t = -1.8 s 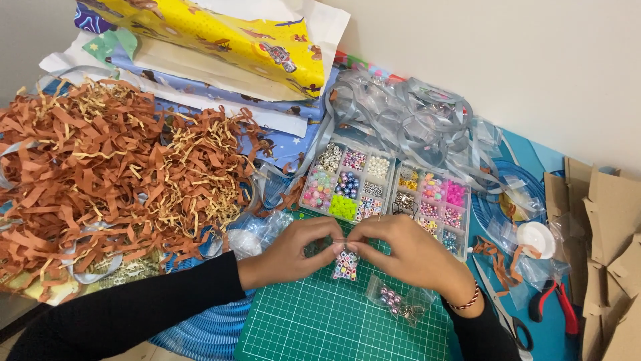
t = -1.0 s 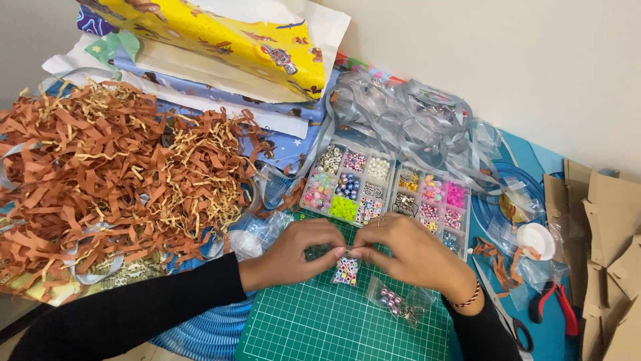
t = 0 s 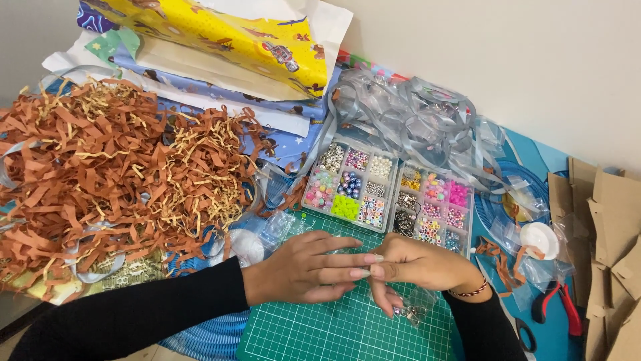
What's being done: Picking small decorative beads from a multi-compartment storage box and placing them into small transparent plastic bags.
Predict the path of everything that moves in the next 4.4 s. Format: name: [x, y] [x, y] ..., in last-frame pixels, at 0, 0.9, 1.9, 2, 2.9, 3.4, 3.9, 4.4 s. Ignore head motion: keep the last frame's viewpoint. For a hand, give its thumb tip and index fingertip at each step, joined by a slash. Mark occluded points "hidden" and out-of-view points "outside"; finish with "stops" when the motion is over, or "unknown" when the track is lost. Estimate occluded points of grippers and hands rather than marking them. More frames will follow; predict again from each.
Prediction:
left hand: [354, 282]/[361, 271] [351, 281]/[364, 273] [372, 305]/[403, 283] [371, 303]/[404, 282] [375, 310]/[411, 292] [272, 273]/[303, 290] [290, 241]/[324, 275] [380, 278]/[387, 259]
right hand: [371, 273]/[384, 314] [375, 280]/[389, 322] [403, 292]/[417, 332] [403, 291]/[416, 330] [407, 302]/[414, 330] [384, 282]/[373, 284] [315, 285]/[304, 290] [359, 275]/[344, 277]

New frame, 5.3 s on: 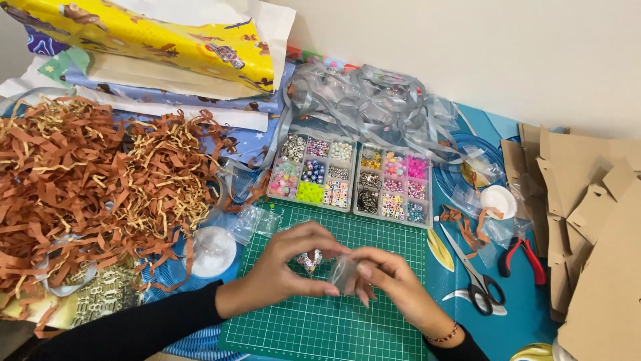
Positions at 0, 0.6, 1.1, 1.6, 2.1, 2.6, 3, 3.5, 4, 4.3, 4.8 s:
small clear zip bag for pink beads: [344, 274] [336, 286] [328, 280] [331, 280] [331, 276] [330, 264] [336, 257] [353, 228] [350, 234] stops
pinch of pink beads: hidden hidden hidden hidden hidden hidden hidden [418, 164] [365, 222] stops
left hand: [339, 291]/[348, 252] [345, 314]/[348, 280] [340, 304]/[339, 277] [336, 308]/[340, 276] [337, 295]/[347, 273] [333, 282]/[342, 254] [334, 274]/[340, 243] [359, 246]/[361, 218] [358, 249]/[359, 219] stops
right hand: [359, 264]/[345, 266] [355, 288]/[340, 291] [342, 289]/[326, 276] [339, 294]/[332, 284] [403, 245]/[391, 239] [412, 171]/[411, 161] [422, 166]/[414, 173] [417, 165]/[415, 156] [366, 232]/[352, 221] stops

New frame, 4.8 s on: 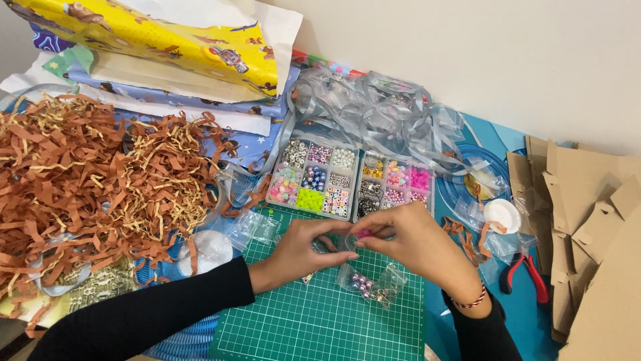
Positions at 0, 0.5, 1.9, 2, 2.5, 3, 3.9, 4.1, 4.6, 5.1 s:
pinch of pink beads: hidden hidden hidden hidden hidden hidden [365, 229] [359, 233] [349, 240] hidden
left hand: [355, 258]/[355, 225] [355, 258]/[357, 226] [354, 259]/[357, 229] [354, 261]/[357, 230] [353, 260]/[357, 240] [354, 261]/[357, 239] [354, 257]/[355, 231] stops
right hand: [360, 243]/[350, 230] [357, 232]/[347, 229] [359, 240]/[359, 244] [362, 233]/[362, 238] [431, 182]/[427, 175] [415, 178]/[414, 170] [372, 232]/[361, 219] [363, 238]/[351, 229] [360, 242]/[347, 236] [376, 229]/[362, 220]

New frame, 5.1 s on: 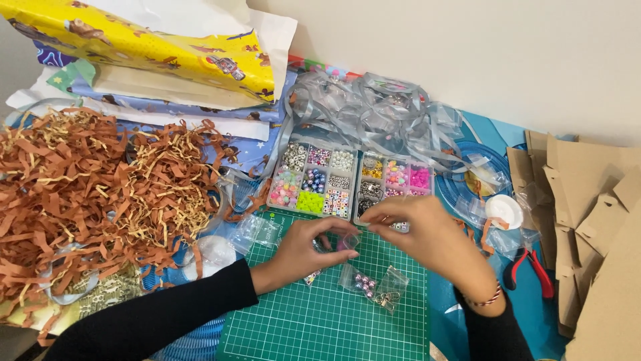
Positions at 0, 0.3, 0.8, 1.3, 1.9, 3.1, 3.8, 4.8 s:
pinch of pink beads: hidden hidden hidden [419, 173] [356, 240] hidden hidden hidden
right hand: [376, 228]/[361, 219] [430, 174]/[422, 166] [413, 178]/[411, 170] [422, 174]/[420, 167] [362, 242]/[352, 235] [398, 203]/[393, 193] [415, 180]/[405, 169] [425, 152]/[417, 151]

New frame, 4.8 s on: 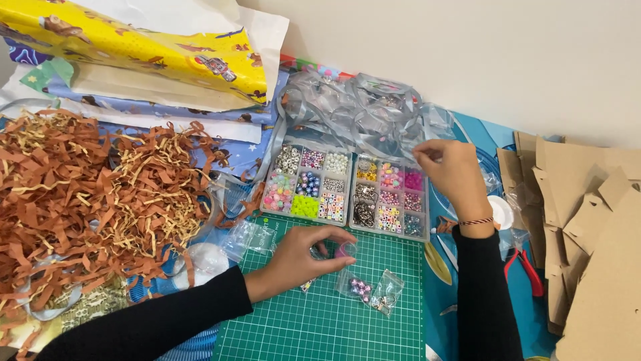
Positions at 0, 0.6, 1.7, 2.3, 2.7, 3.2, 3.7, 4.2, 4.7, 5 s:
pinch of pink beads: hidden hidden hidden hidden hidden hidden [409, 179] [412, 179] [361, 234] [347, 246]
right hand: [420, 156]/[412, 154] [388, 142]/[392, 145] [369, 221]/[365, 224] [406, 161]/[399, 168] [406, 152]/[401, 178] [404, 151]/[399, 177] [413, 185]/[407, 179] [412, 182]/[411, 176] [366, 238]/[354, 229] [355, 249]/[343, 243]

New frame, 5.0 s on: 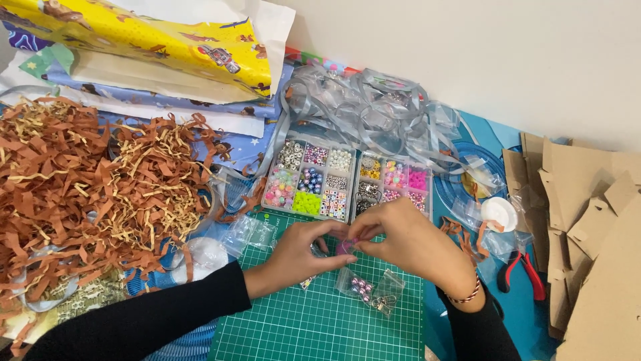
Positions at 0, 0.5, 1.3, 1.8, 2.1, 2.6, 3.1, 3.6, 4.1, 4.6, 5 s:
right hand: [356, 246]/[345, 240] [358, 240]/[342, 229] [414, 199]/[400, 195] [407, 198]/[396, 197] [410, 191]/[400, 203] [407, 190]/[397, 194] [408, 191]/[397, 201] [369, 224]/[367, 224] [390, 202]/[377, 190] [441, 174]/[432, 168] [429, 187]/[416, 179]

